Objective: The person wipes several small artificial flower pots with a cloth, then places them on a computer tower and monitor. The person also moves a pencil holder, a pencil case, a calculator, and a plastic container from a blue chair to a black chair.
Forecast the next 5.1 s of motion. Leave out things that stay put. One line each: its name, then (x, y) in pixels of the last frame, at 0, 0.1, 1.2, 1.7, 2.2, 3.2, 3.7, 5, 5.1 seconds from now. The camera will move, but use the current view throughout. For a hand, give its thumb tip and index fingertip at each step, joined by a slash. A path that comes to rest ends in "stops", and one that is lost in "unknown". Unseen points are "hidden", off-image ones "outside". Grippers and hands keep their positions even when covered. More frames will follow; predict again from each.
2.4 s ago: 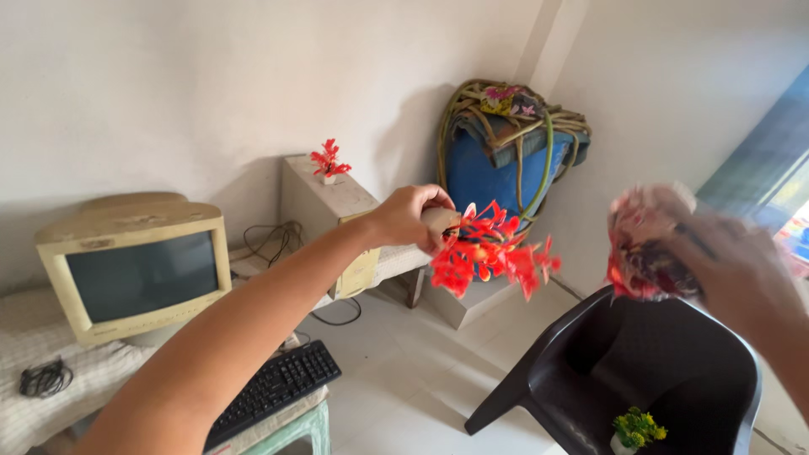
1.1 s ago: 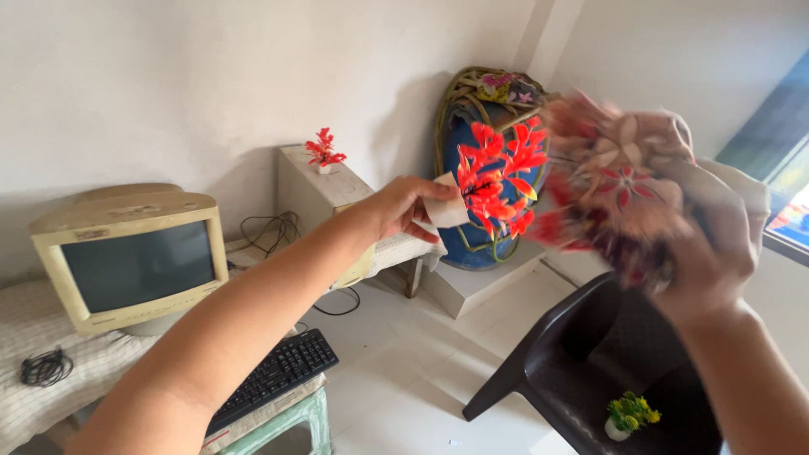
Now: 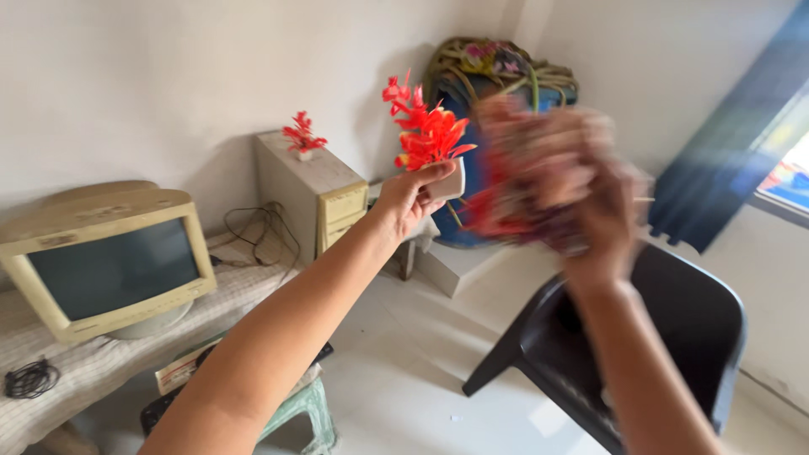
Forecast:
red artificial plant in white pot: (430, 142) (432, 122) (438, 137) (455, 156) (459, 190) (625, 247) (672, 260) (651, 149) (652, 145)
red floral cloth: (537, 177) (482, 195) (496, 212) (522, 221) (517, 244) (716, 257) (757, 263) (669, 249) (669, 249)
left hand: (446, 168)/(443, 166) (450, 166)/(455, 164) (463, 165)/(499, 169) (460, 167)/(488, 167) (485, 210)/(484, 209) (523, 263)/(520, 226) (548, 245)/(582, 225) (582, 201)/(576, 179) (585, 197)/(577, 179)
right hand: (551, 216)/(548, 193) (531, 227)/(524, 204) (499, 258)/(498, 237) (504, 228)/(523, 199) (511, 241)/(527, 224) (703, 288)/(720, 262) (737, 284)/(775, 261) (629, 233)/(636, 198) (626, 207)/(640, 175)

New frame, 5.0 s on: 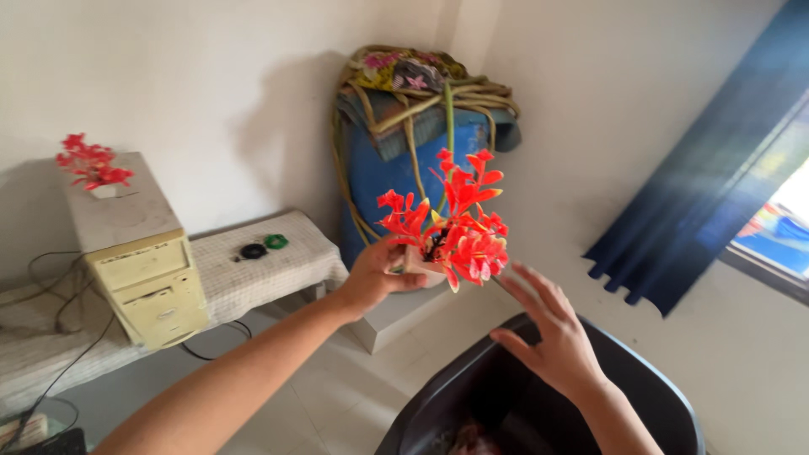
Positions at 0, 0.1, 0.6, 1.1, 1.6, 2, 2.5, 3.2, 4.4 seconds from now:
red artificial plant in white pot: (449, 231) (444, 224) (341, 239) (131, 306) (143, 257) (146, 198) (144, 192) (128, 185) (128, 185)
left hand: (423, 283)/(425, 243) (425, 279)/(424, 245) (366, 281)/(363, 248) (152, 364)/(144, 311) outside outside (62, 252)/(62, 220) (32, 290)/(35, 248) (429, 441)/(445, 401)
right hand: (496, 339)/(507, 283) (479, 303)/(503, 250) (383, 290)/(383, 250) (223, 341)/(228, 312) (226, 293)/(230, 272) (191, 238)/(196, 230) (185, 242)/(191, 234) (239, 262)/(249, 244) outside

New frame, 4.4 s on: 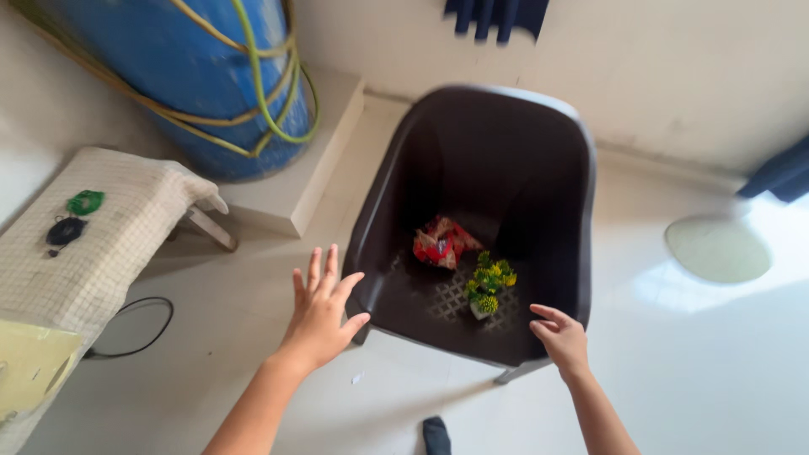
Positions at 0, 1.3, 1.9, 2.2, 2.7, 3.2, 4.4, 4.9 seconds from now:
red floral cloth: (442, 243) (442, 243) (422, 235) (430, 246) (421, 255) (441, 333) outside outside
yellow-green artificial plant in white pot: (483, 300) (408, 295) (343, 278) (324, 286) (316, 282) (314, 358) outside hidden
left hand: (365, 319)/(360, 272) (416, 328)/(401, 298) (356, 296)/(329, 286) (329, 307)/(303, 288) (321, 312)/(289, 299) (282, 416)/(240, 389) unknown
right hand: (532, 322)/(534, 304) (431, 281)/(425, 278) (419, 263)/(418, 232) (414, 277)/(422, 244) (427, 266)/(435, 238) (479, 347)/(458, 325) unknown

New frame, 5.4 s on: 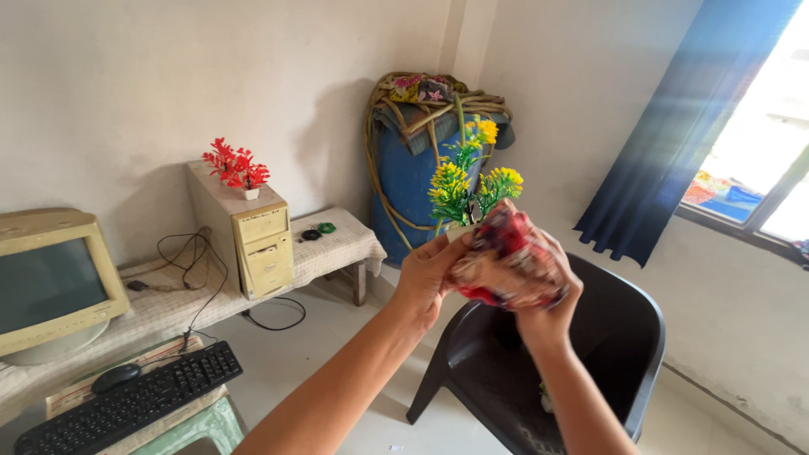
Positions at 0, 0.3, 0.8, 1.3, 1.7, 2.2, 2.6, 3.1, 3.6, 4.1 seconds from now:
red floral cloth: (508, 262) (537, 246) (526, 261) (511, 276) (541, 270) (544, 239) (538, 254) (504, 218) (449, 226) (476, 269)
yellow-green artificial plant in white pot: (465, 192) (475, 207) (455, 208) (431, 198) (431, 208) (468, 243) (444, 234) (425, 240) (386, 268) (419, 293)
left hand: (465, 240)/(471, 238) (467, 243)/(476, 251) (476, 253)/(473, 239) (436, 206)/(462, 208) (447, 237)/(450, 222) (449, 274)/(440, 219) (433, 242)/(426, 214) (392, 219)/(409, 207) (364, 236)/(389, 223) (426, 269)/(432, 246)
right hand: (505, 267)/(523, 232) (533, 253)/(541, 226) (519, 267)/(541, 227) (514, 296)/(521, 260) (536, 281)/(556, 247) (556, 258)/(563, 224) (551, 259)/(541, 234) (515, 258)/(516, 233) (471, 263)/(467, 238) (506, 287)/(482, 259)

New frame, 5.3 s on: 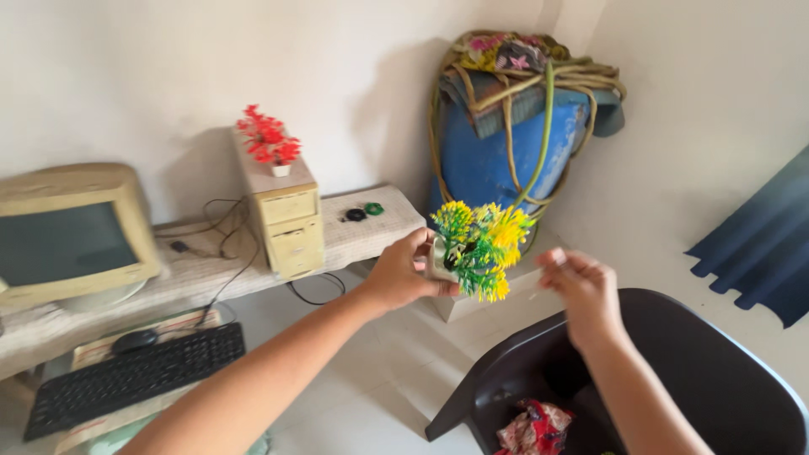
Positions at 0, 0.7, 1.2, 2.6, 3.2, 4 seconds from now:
yellow-green artificial plant in white pot: (474, 250) (49, 317) outside outside outside outside
left hand: (458, 293)/(443, 246) outside/(50, 330) outside outside outside outside
right hand: (551, 255)/(539, 261) (216, 225)/(214, 243) (286, 291)/(250, 187) outside outside outside

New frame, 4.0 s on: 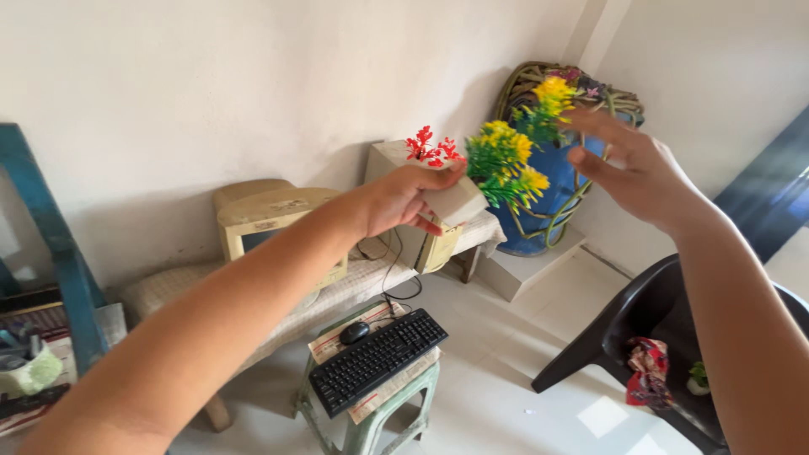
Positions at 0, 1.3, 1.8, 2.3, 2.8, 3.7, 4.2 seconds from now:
yellow-green artificial plant in white pot: (499, 164) (489, 137) (403, 113) (245, 111) (143, 144) (260, 176) (239, 174)
left hand: (458, 163)/(472, 194) (443, 141)/(465, 172) (391, 137)/(401, 152) (263, 141)/(267, 146) (179, 180)/(192, 170) (158, 197)/(163, 197) (186, 186)/(194, 185)
right hand: (571, 161)/(569, 124) (531, 170)/(531, 150) (557, 161)/(551, 149) (327, 188)/(327, 117) (194, 186)/(193, 142) (298, 213)/(317, 200) (331, 218)/(355, 198)

